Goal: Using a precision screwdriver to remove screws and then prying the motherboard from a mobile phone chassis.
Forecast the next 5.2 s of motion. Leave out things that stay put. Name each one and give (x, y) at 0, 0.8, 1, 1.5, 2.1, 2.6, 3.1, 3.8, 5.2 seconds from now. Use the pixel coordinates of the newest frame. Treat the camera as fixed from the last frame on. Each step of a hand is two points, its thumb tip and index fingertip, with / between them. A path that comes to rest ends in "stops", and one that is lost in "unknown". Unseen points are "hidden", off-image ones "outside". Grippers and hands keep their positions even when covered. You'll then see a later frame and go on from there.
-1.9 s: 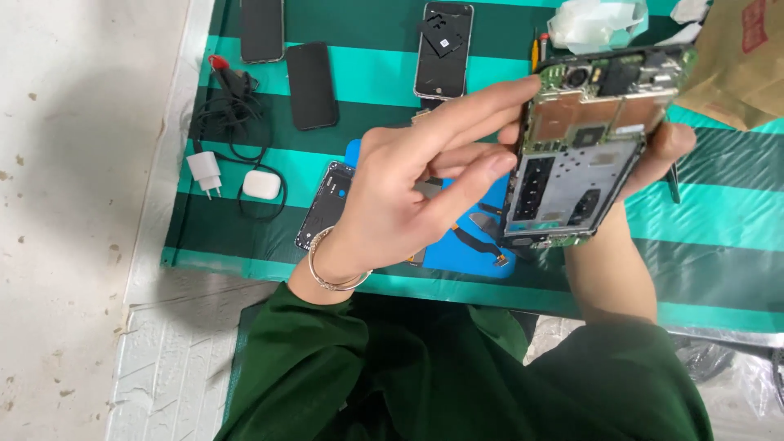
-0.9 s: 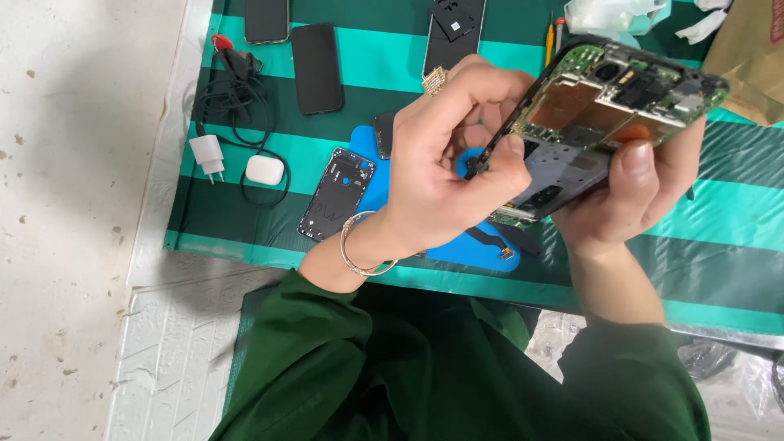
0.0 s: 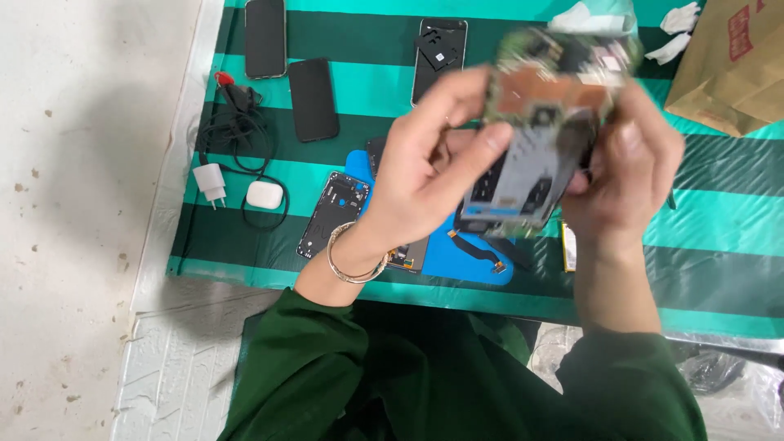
phone chassis with green motherboard: (548, 129) (520, 97) (514, 95) (517, 96) (525, 104) (531, 101) (532, 103) (519, 93) (524, 137)
black precision screwdriver with silver chuck: hidden (551, 140) (544, 138) (539, 141) (542, 154) (539, 155) (540, 157) (549, 151) (585, 189)
left hand: (500, 133)/(513, 82) (477, 140)/(442, 50) (473, 142)/(440, 48) (476, 141)/(447, 52) (481, 156)/(464, 63) (482, 150)/(469, 56) (481, 158)/(474, 66) (470, 147)/(450, 54) (513, 159)/(517, 76)
right hand: (624, 124)/(556, 113) (552, 144)/(552, 116) (555, 153)/(548, 114) (540, 149)/(542, 116) (530, 159)/(537, 124) (521, 157)/(530, 124) (531, 163)/(531, 127) (535, 147)/(550, 116) (543, 168)/(616, 94)

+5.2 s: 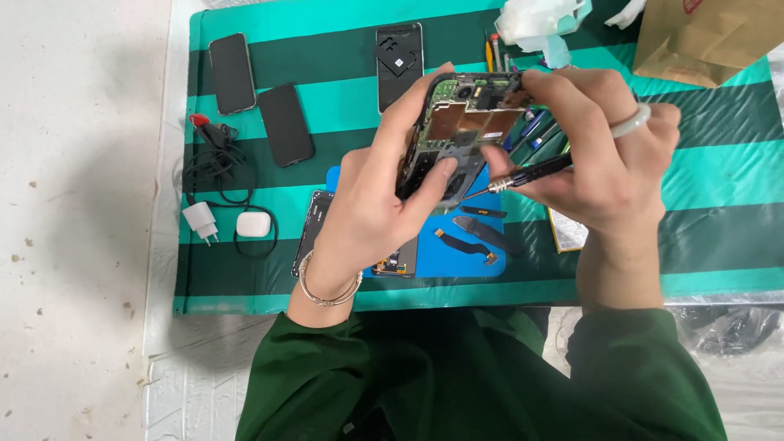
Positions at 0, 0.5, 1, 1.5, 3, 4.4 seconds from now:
phone chassis with green motherboard: (459, 135) (464, 130) (468, 143) (470, 146) (412, 155) (418, 162)
black precision screwdriver with silver chuck: (529, 175) (531, 176) (516, 193) (520, 193) (524, 245) (572, 256)
left hand: (453, 158)/(437, 79) (452, 164)/(439, 101) (456, 162)/(451, 120) (466, 170)/(456, 124) (450, 191)/(466, 183) (450, 212)/(482, 194)
right hand: (484, 161)/(541, 77) (489, 182)/(552, 83) (477, 184)/(541, 117) (479, 173)/(547, 115) (548, 188)/(532, 211) (510, 271)/(574, 150)

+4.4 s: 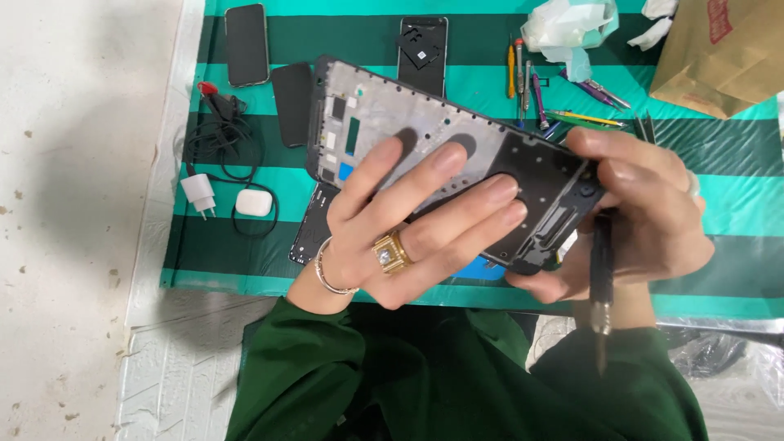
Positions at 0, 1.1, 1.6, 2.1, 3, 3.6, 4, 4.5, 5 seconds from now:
phone chassis with green motherboard: (456, 162) (452, 180) (456, 186) (473, 159) (467, 176) (466, 173) (479, 172) (497, 167) (495, 174)
black precision screwdriver with silver chuck: (601, 276) (645, 251) (653, 267) (657, 235) (620, 133) (613, 173) (611, 171) (616, 168) (615, 165)
left hand: (488, 218)/(522, 203) (456, 212)/(465, 207) (456, 220)/(472, 213) (487, 189)/(488, 168) (402, 125)/(509, 84) (391, 133)/(500, 84) (403, 152)/(509, 95) (440, 187)/(530, 112) (465, 213)/(537, 129)
right hand: (531, 283)/(619, 169) (546, 274)/(654, 128) (643, 171)/(599, 153) (561, 259)/(641, 103) (631, 142)/(634, 94) (603, 168)/(607, 135) (610, 170)/(610, 138) (619, 164)/(613, 135) (607, 148)/(598, 137)

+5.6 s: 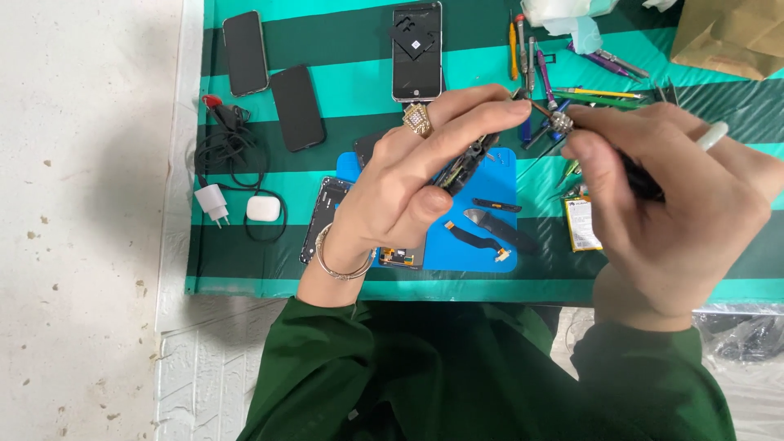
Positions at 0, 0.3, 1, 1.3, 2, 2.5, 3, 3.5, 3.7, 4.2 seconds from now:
phone chassis with green motherboard: (466, 163) (464, 164) (421, 201) (420, 206) (403, 201) (405, 197) (407, 197) (408, 179) (401, 185) (401, 191)
black precision screwdriver with silver chuck: (594, 145) (593, 148) (693, 162) (688, 159) (635, 191) (587, 210) (586, 215) (578, 191) stops
left hand: (434, 201)/(513, 112) (425, 202)/(508, 114) (335, 162)/(433, 129) (330, 173)/(433, 130) (312, 162)/(417, 113) (309, 154)/(417, 108) (310, 149)/(422, 106) (323, 134)/(429, 86) (321, 151)/(426, 94) (322, 151)/(431, 98)
right hand: (569, 128)/(578, 118) (577, 132)/(575, 121) (714, 157)/(684, 110) (704, 155)/(689, 106) (621, 198)/(621, 145) (563, 221)/(564, 168) (569, 237)/(561, 174) (561, 212)/(550, 154) (557, 211)/(547, 152) (565, 213)/(551, 157)

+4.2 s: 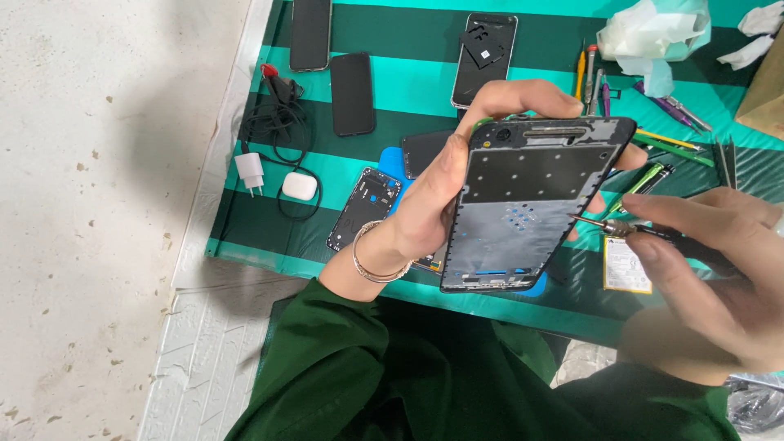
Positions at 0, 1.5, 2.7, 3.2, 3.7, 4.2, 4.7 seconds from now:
phone chassis with green motherboard: (521, 203) (532, 200) (540, 191) (576, 153) (587, 166) (606, 169) (606, 141)
black precision screwdriver with silver chuck: (659, 235) (662, 226) (709, 182) hidden hidden hidden hidden
left hand: (458, 150)/(567, 118) (456, 162)/(553, 118) (475, 188)/(553, 116) (583, 212)/(556, 100) (575, 156)/(557, 88) (589, 184)/(563, 100) (563, 162)/(535, 63)
right hand: (638, 254)/(633, 195) (610, 214)/(631, 180) (675, 204)/(703, 144) (566, 227)/(556, 102) (608, 193)/(567, 108) (634, 173)/(580, 110) (683, 176)/(607, 128)

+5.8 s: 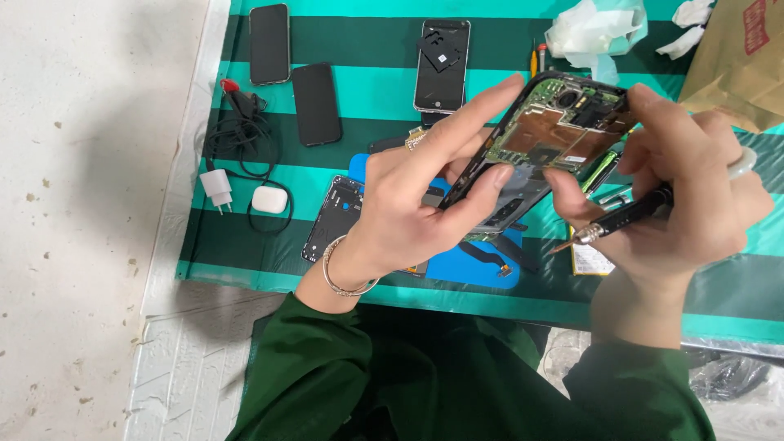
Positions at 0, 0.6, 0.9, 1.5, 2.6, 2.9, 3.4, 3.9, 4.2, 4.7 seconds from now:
phone chassis with green motherboard: (537, 153) (529, 140) (548, 150) (558, 156) (543, 177) (538, 188) (535, 180) (526, 172) (525, 174) (502, 206)
black precision screwdriver with silver chuck: (625, 216) (650, 213) (612, 228) (621, 226) (663, 241) (684, 228) (673, 209) (651, 203) (644, 213) (602, 252)
left hand: (506, 162)/(501, 94) (495, 150)/(513, 102) (509, 162)/(534, 127) (492, 162)/(539, 144) (510, 185)/(537, 151) (505, 191)/(526, 147) (491, 175)/(497, 116) (505, 173)/(503, 135) (512, 182)/(513, 142) (531, 217)/(532, 195)
right hand: (544, 176)/(639, 99) (582, 175)/(623, 131) (563, 164)/(588, 145) (562, 161)/(580, 170) (594, 172)/(618, 159) (605, 177)/(621, 143) (592, 191)/(618, 156) (570, 193)/(625, 193) (570, 182)/(579, 175) (543, 223)/(553, 200)

